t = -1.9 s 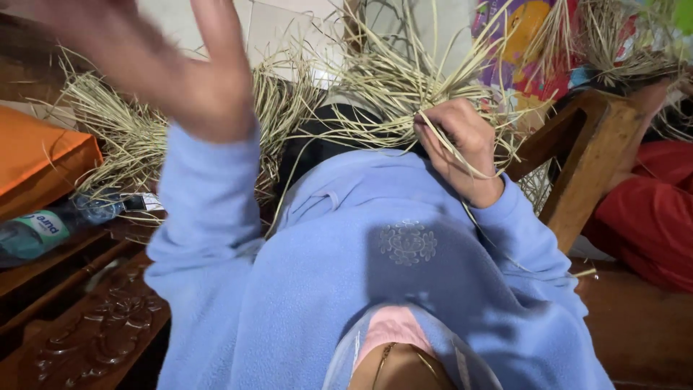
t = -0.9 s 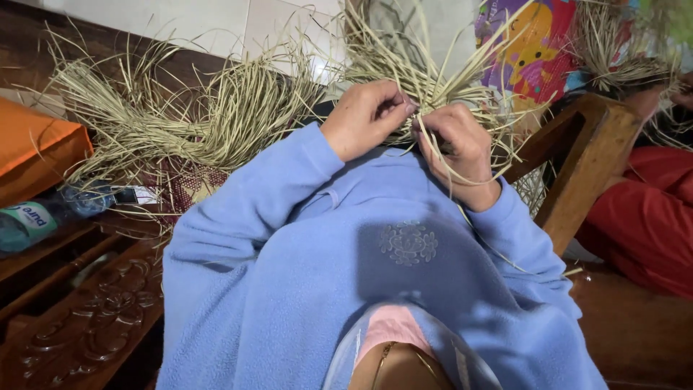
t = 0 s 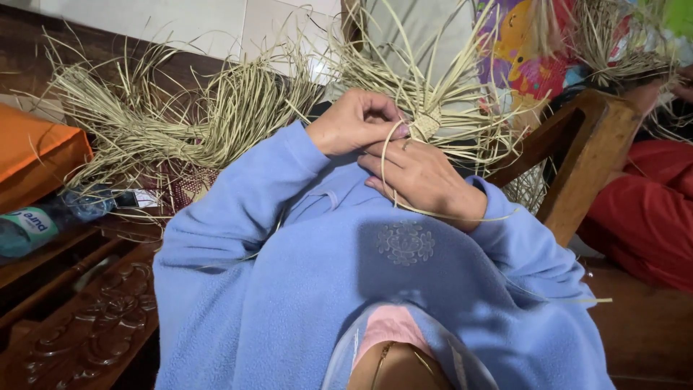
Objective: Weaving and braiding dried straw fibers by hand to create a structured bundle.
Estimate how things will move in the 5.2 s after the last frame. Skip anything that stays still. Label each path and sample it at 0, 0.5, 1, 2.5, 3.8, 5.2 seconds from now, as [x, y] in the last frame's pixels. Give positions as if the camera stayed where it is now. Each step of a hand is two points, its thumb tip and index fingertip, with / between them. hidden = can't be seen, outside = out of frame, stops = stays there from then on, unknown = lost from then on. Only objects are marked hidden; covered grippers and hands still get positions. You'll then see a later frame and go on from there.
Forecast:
partly woven straw piece: [424, 119] [419, 118] [418, 117] [413, 103] [413, 103] [411, 97]
left hand: [399, 134]/[397, 130] [398, 122]/[398, 117] [400, 127]/[401, 122] [402, 123]/[401, 119] [405, 126]/[407, 122] [400, 111]/[403, 107]
right hand: [365, 180]/[360, 159] [437, 135]/[438, 121] [423, 132]/[431, 113] [410, 117]/[404, 105] [423, 119]/[413, 115] [415, 105]/[409, 94]

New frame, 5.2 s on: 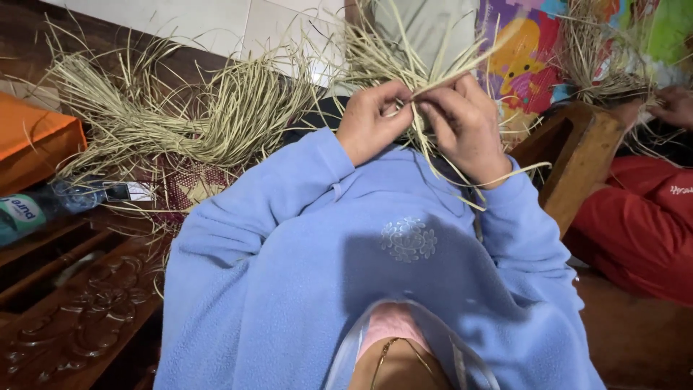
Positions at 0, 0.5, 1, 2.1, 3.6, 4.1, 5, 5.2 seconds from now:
partly woven straw piece: [420, 100] [424, 101] [426, 105] [425, 116] [428, 109] [424, 119] [406, 101] [404, 96]
left hand: [408, 113]/[410, 109] [409, 104]/[416, 100] [415, 109]/[407, 109] [354, 56]/[356, 60] [414, 117]/[408, 105] [407, 125]/[402, 125] [392, 108]/[392, 115] [391, 111]/[392, 118]
right hand: [424, 107]/[419, 96] [435, 126]/[437, 123] [400, 173]/[408, 160] [406, 176]/[415, 170] [435, 116]/[449, 114] [380, 169]/[360, 151] [408, 123]/[408, 104] [409, 119]/[400, 106]

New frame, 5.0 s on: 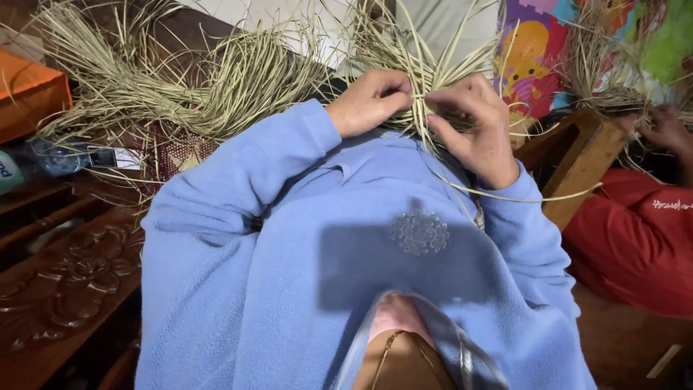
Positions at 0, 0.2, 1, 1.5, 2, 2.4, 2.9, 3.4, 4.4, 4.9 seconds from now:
partly woven straw piece: [424, 95] [423, 91] [430, 95] [432, 88] [436, 96] [438, 98] [438, 100] [442, 102] [492, 36] [472, 55]
left hand: [408, 102]/[407, 108] [406, 104]/[407, 112] [415, 108]/[418, 106] [420, 109]/[418, 109] [421, 113]/[425, 113] [426, 112]/[425, 112] [427, 111]/[423, 114] [425, 113]/[422, 114] [469, 52]/[436, 70] [457, 70]/[433, 83]
right hand: [426, 119]/[429, 98] [426, 115]/[420, 100] [433, 117]/[429, 117] [434, 97]/[433, 94] [442, 105]/[441, 101] [433, 99]/[442, 93] [434, 121]/[442, 114] [433, 119]/[440, 120] [681, 112]/[689, 112] [446, 98]/[471, 104]

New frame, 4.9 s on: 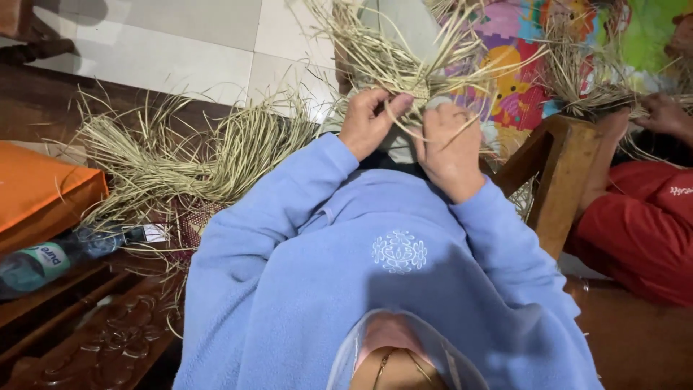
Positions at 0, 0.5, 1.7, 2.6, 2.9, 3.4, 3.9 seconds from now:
partly woven straw piece: [417, 87] [415, 109] [413, 121] [404, 114] [405, 111] [416, 87] [412, 97]
left hand: [407, 101]/[391, 115] [233, 18]/outside [387, 123]/[392, 121] [396, 132]/[397, 133] [397, 139]/[395, 136] [407, 110]/[408, 106] [386, 115]/[386, 115]
right hand: [404, 126]/[427, 126] [405, 137]/[419, 146] [399, 147]/[413, 156] [399, 133]/[397, 127] [402, 119]/[401, 118] [416, 120]/[415, 94] [401, 121]/[396, 114]

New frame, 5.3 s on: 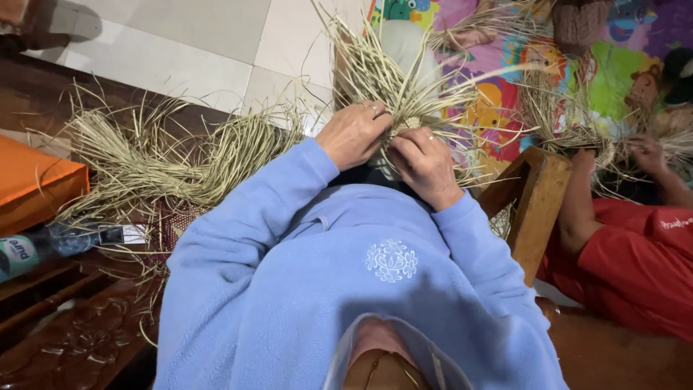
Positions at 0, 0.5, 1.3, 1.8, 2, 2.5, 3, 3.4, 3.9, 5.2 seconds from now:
partly woven straw piece: [407, 119] [405, 118] [404, 124] [407, 124] [408, 126] [408, 135] [412, 133] [408, 127] [413, 132] [402, 147]
left hand: [380, 136]/[382, 126] [386, 135]/[386, 132] [395, 144]/[393, 138] [395, 148]/[396, 143] [392, 138]/[397, 134] [393, 137]/[389, 138] [399, 139]/[397, 138] [400, 139]/[394, 134] [402, 141]/[402, 130] [382, 147]/[383, 150]
right hand: [391, 143]/[390, 142] [393, 143]/[393, 139] [411, 130]/[403, 118] [396, 140]/[401, 131] [404, 142]/[410, 140] [441, 196]/[444, 193] [432, 160]/[435, 161] [407, 138]/[403, 125] [423, 127]/[421, 124] [408, 157]/[409, 147]

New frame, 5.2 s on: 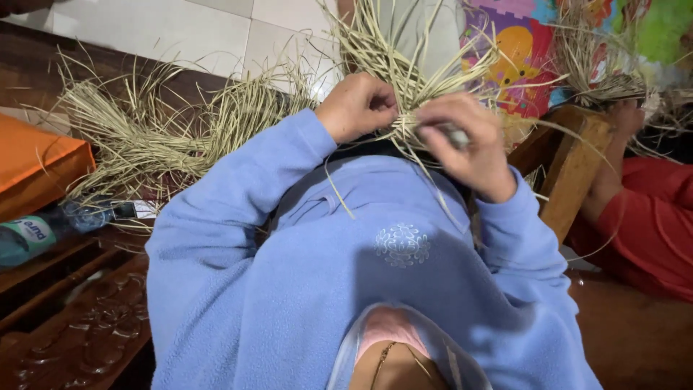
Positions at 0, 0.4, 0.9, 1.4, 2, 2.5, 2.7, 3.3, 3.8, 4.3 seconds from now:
partly woven straw piece: [412, 117] [410, 106] [410, 100] [413, 101] [414, 98] [418, 96] [416, 93] [415, 90] [419, 101] [419, 111]
left hand: [389, 116]/[390, 120] [391, 110]/[393, 113] [399, 122]/[394, 123] [399, 116]/[404, 118] [404, 115]/[403, 114] [402, 106]/[400, 98] [406, 108]/[400, 101] [405, 109]/[410, 92] [406, 111]/[402, 108] [403, 121]/[404, 124]
right hand: [419, 130]/[420, 118] [418, 117]/[401, 113] [409, 105]/[411, 106] [413, 118]/[411, 121] [408, 112]/[411, 97] [420, 137]/[409, 143] [413, 112]/[404, 102] [410, 109]/[411, 106] [468, 92]/[470, 91] [374, 166]/[354, 152]

